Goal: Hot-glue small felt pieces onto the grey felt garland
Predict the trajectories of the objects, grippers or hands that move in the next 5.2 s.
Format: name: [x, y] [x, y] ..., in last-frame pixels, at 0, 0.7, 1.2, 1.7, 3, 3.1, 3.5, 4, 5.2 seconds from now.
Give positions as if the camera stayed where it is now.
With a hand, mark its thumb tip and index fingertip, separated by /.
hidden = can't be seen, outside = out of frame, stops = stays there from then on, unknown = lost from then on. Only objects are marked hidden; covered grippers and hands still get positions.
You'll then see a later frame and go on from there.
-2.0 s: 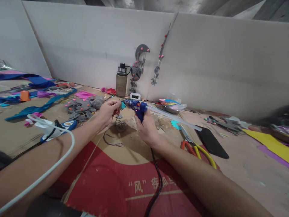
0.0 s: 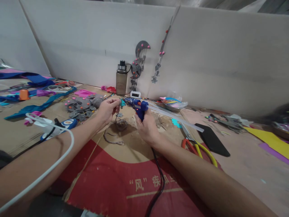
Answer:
blue hot glue gun: [140, 105] [140, 106] [140, 107] [141, 107] [142, 107] [142, 108] [143, 112] [148, 115] hidden
grey yarn garland with teal felt piece: [122, 105] [122, 105] [122, 105] [121, 104] [121, 105] [121, 104] [126, 105] [129, 108] [134, 115]
left hand: [123, 101]/[120, 103] [122, 100]/[119, 102] [122, 101]/[119, 102] [122, 100]/[119, 102] [121, 100]/[118, 102] [121, 101]/[118, 102] [125, 105]/[124, 104] [129, 109]/[129, 108] [135, 112]/[135, 113]

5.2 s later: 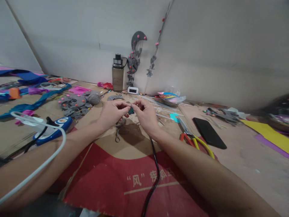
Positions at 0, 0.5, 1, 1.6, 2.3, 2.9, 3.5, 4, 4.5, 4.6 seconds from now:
right hand: [133, 105]/[132, 106] [132, 106]/[132, 108] [132, 107]/[133, 111] [131, 107]/[131, 112] [131, 108]/[131, 112] [131, 108]/[131, 112] [131, 109]/[131, 113] [131, 108]/[133, 113] [131, 107]/[131, 108] [132, 107]/[132, 109]

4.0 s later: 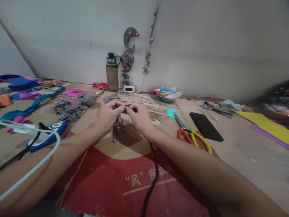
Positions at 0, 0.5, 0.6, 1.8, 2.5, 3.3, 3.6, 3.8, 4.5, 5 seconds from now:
left hand: [126, 106]/[125, 107] [126, 105]/[123, 106] [126, 106]/[123, 107] [126, 112]/[127, 113] [126, 111]/[125, 113] [127, 111]/[126, 113] [126, 111]/[126, 113] [126, 111]/[126, 113] [127, 111]/[126, 114] [126, 108]/[128, 111]

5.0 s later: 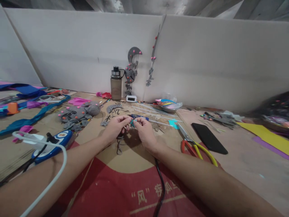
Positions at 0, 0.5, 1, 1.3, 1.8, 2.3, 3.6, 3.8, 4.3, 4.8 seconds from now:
blue hot glue gun: [141, 118] [141, 118] [141, 118] [141, 118] [141, 118] [137, 117] [135, 112] stops
grey yarn garland with teal felt piece: [132, 123] [131, 125] [131, 123] [130, 123] [119, 114] [117, 110] stops
left hand: [131, 119]/[132, 121] [132, 120]/[131, 122] [132, 119]/[131, 121] [132, 119]/[130, 120] [120, 111]/[118, 112] [117, 107]/[115, 108] [118, 108]/[117, 109] stops
right hand: [134, 121]/[134, 123] [132, 121]/[133, 124] [134, 119]/[133, 123] [133, 120]/[132, 121] [130, 121]/[127, 124] [135, 118]/[136, 119] [134, 123]/[132, 119] stops

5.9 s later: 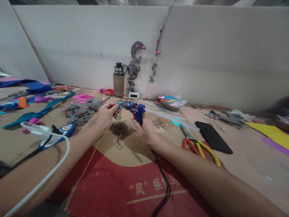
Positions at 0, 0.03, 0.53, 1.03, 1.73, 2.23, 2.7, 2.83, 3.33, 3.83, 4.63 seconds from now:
blue hot glue gun: [137, 110] [137, 110] [138, 109] [143, 107] [139, 115] hidden hidden hidden hidden hidden hidden
grey yarn garland with teal felt piece: [120, 107] [120, 107] [121, 107] [122, 107] [125, 109] [126, 109] [129, 111] [129, 112] [130, 114] stops
left hand: [120, 104]/[118, 106] [120, 105]/[118, 106] [120, 105]/[119, 106] [122, 105]/[120, 106] [126, 107]/[124, 108] [125, 107]/[125, 108] [129, 108]/[128, 110] [130, 109]/[128, 111] [131, 111]/[129, 114] [131, 112]/[129, 114] [131, 113]/[131, 113]
right hand: [134, 119]/[133, 113] [134, 119]/[133, 113] [135, 118]/[134, 114] [139, 115]/[138, 111] [137, 115]/[141, 113] [127, 112]/[131, 108] [132, 110]/[132, 112] [132, 109]/[132, 112] [133, 109]/[133, 111] [133, 110]/[132, 112] [132, 112]/[133, 114]

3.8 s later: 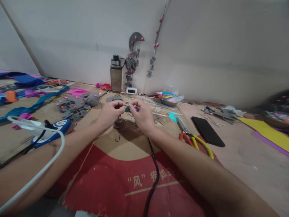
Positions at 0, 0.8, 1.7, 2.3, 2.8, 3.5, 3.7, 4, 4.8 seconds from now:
grey yarn garland with teal felt piece: [128, 109] [128, 111] [127, 113] [126, 110] [128, 113] [118, 104] [113, 102] [109, 97] [114, 97]
left hand: [128, 107]/[126, 109] [128, 108]/[129, 108] [128, 110]/[128, 110] [125, 108]/[125, 109] [128, 110]/[128, 112] [119, 100]/[117, 102] [114, 97]/[112, 99] [108, 94]/[105, 97] [113, 94]/[111, 94]
right hand: [130, 105]/[129, 107] [129, 107]/[130, 109] [129, 109]/[129, 111] [129, 109]/[128, 109] [130, 109]/[130, 111] [127, 112]/[126, 115] [124, 115]/[122, 118] [113, 137]/[113, 136] [137, 115]/[138, 114]

